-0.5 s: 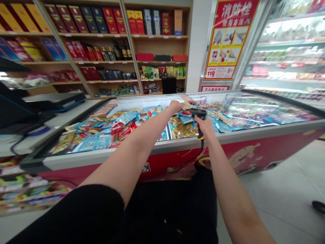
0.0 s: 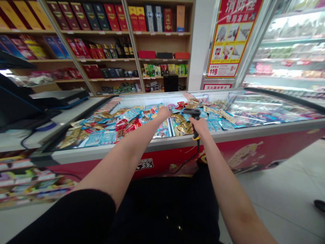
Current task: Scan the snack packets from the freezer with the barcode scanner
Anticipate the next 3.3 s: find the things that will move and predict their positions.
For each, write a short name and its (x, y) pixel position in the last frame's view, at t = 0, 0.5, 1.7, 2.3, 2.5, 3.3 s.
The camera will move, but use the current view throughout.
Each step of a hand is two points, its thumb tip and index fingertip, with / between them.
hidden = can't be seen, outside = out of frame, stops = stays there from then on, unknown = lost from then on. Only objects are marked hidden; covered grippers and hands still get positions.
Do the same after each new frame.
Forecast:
black and yellow barcode scanner: (194, 115) (175, 116) (170, 119) (165, 116) (161, 115) (157, 115)
blue snack packet: hidden hidden (155, 115) (151, 112) (152, 118) (147, 118)
left hand: (169, 112)/(168, 111) (158, 115)/(153, 111) (156, 120)/(150, 119) (150, 117)/(146, 113) (149, 122)/(147, 114) (150, 119)/(145, 118)
right hand: (188, 118)/(191, 122) (171, 120)/(173, 123) (165, 124)/(167, 125) (161, 121)/(164, 124) (156, 121)/(158, 124) (153, 120)/(154, 125)

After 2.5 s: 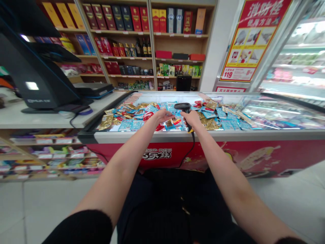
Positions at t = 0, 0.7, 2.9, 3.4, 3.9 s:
black and yellow barcode scanner: (185, 109) (183, 109) (215, 111) (192, 113) (186, 115)
blue snack packet: (174, 112) (170, 111) hidden (201, 104) (201, 104)
right hand: (180, 114)/(183, 116) (178, 113)/(180, 116) (208, 114)/(212, 117) (187, 117)/(189, 120) (181, 120)/(184, 123)

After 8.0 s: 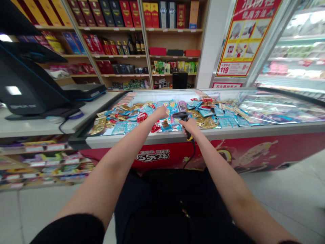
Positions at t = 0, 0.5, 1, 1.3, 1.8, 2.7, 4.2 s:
black and yellow barcode scanner: (183, 117) (180, 117) (183, 115) (184, 114) (182, 113) (185, 114) (216, 115)
blue and brown snack packet: (165, 124) (167, 124) (172, 123) (170, 115) (166, 111) (169, 111) (207, 103)
left hand: (168, 119)/(168, 115) (175, 124)/(168, 120) (174, 125)/(172, 121) (169, 119)/(167, 115) (165, 116)/(163, 112) (169, 116)/(167, 113) (203, 107)/(203, 104)
right hand: (178, 122)/(182, 125) (175, 121)/(177, 125) (178, 120)/(181, 123) (178, 119)/(182, 122) (177, 119)/(180, 123) (180, 119)/(183, 122) (211, 118)/(214, 121)

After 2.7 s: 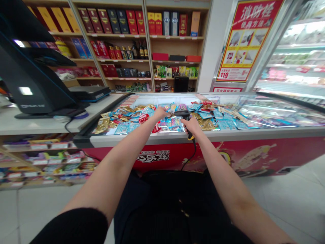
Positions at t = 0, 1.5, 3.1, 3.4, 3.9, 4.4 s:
black and yellow barcode scanner: (185, 115) (215, 117) (184, 116) (182, 116) (181, 116) (179, 117)
blue and brown snack packet: (170, 113) (205, 106) hidden hidden hidden hidden
red snack packet: hidden hidden hidden (162, 126) (161, 121) (162, 107)
bunch of red snack packets: hidden (154, 120) (171, 124) stops
left hand: (170, 117)/(168, 115) (203, 109)/(203, 106) (172, 118)/(166, 112) (170, 127)/(163, 123) (165, 122)/(161, 120) (165, 110)/(163, 109)
right hand: (181, 120)/(184, 124) (210, 120)/(213, 123) (179, 121)/(181, 124) (177, 121)/(181, 124) (177, 121)/(180, 123) (174, 122)/(178, 125)

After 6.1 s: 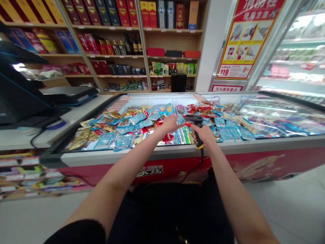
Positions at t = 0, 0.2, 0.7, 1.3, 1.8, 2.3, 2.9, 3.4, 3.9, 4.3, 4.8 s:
black and yellow barcode scanner: (196, 122) (186, 118) (172, 104) (173, 107) (173, 104) (170, 104) (168, 106) (168, 107) (168, 107) (171, 106) (191, 98)
bunch of red snack packets: (168, 137) (162, 135) (158, 122) (155, 122) (152, 119) stops
blue and brown snack packet: hidden hidden hidden (162, 114) (156, 106) (157, 106) (155, 105) (155, 105) (156, 106) (157, 105) (175, 106)
right hand: (189, 126)/(194, 129) (180, 123)/(184, 125) (168, 107)/(170, 108) (170, 108)/(172, 109) (170, 106)/(172, 108) (166, 106)/(170, 109) (164, 109)/(168, 112) (164, 110)/(168, 114) (164, 110)/(168, 114) (167, 108)/(171, 111) (186, 97)/(188, 101)

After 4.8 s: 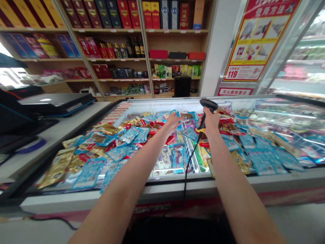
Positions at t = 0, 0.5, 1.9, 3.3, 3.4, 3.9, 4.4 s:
black and yellow barcode scanner: (208, 108) (203, 109) (179, 119) (181, 118) (186, 117) (211, 108) (209, 110)
blue snack packet: (175, 115) (174, 116) hidden (163, 114) (165, 114) (191, 122) (192, 124)
left hand: (185, 120)/(180, 116) (173, 119)/(174, 117) unknown
right hand: (201, 107)/(204, 112) (197, 108)/(199, 113) (175, 120)/(179, 125) (178, 120)/(181, 125) (182, 118)/(185, 123) (206, 109)/(208, 115) (205, 110)/(207, 115)

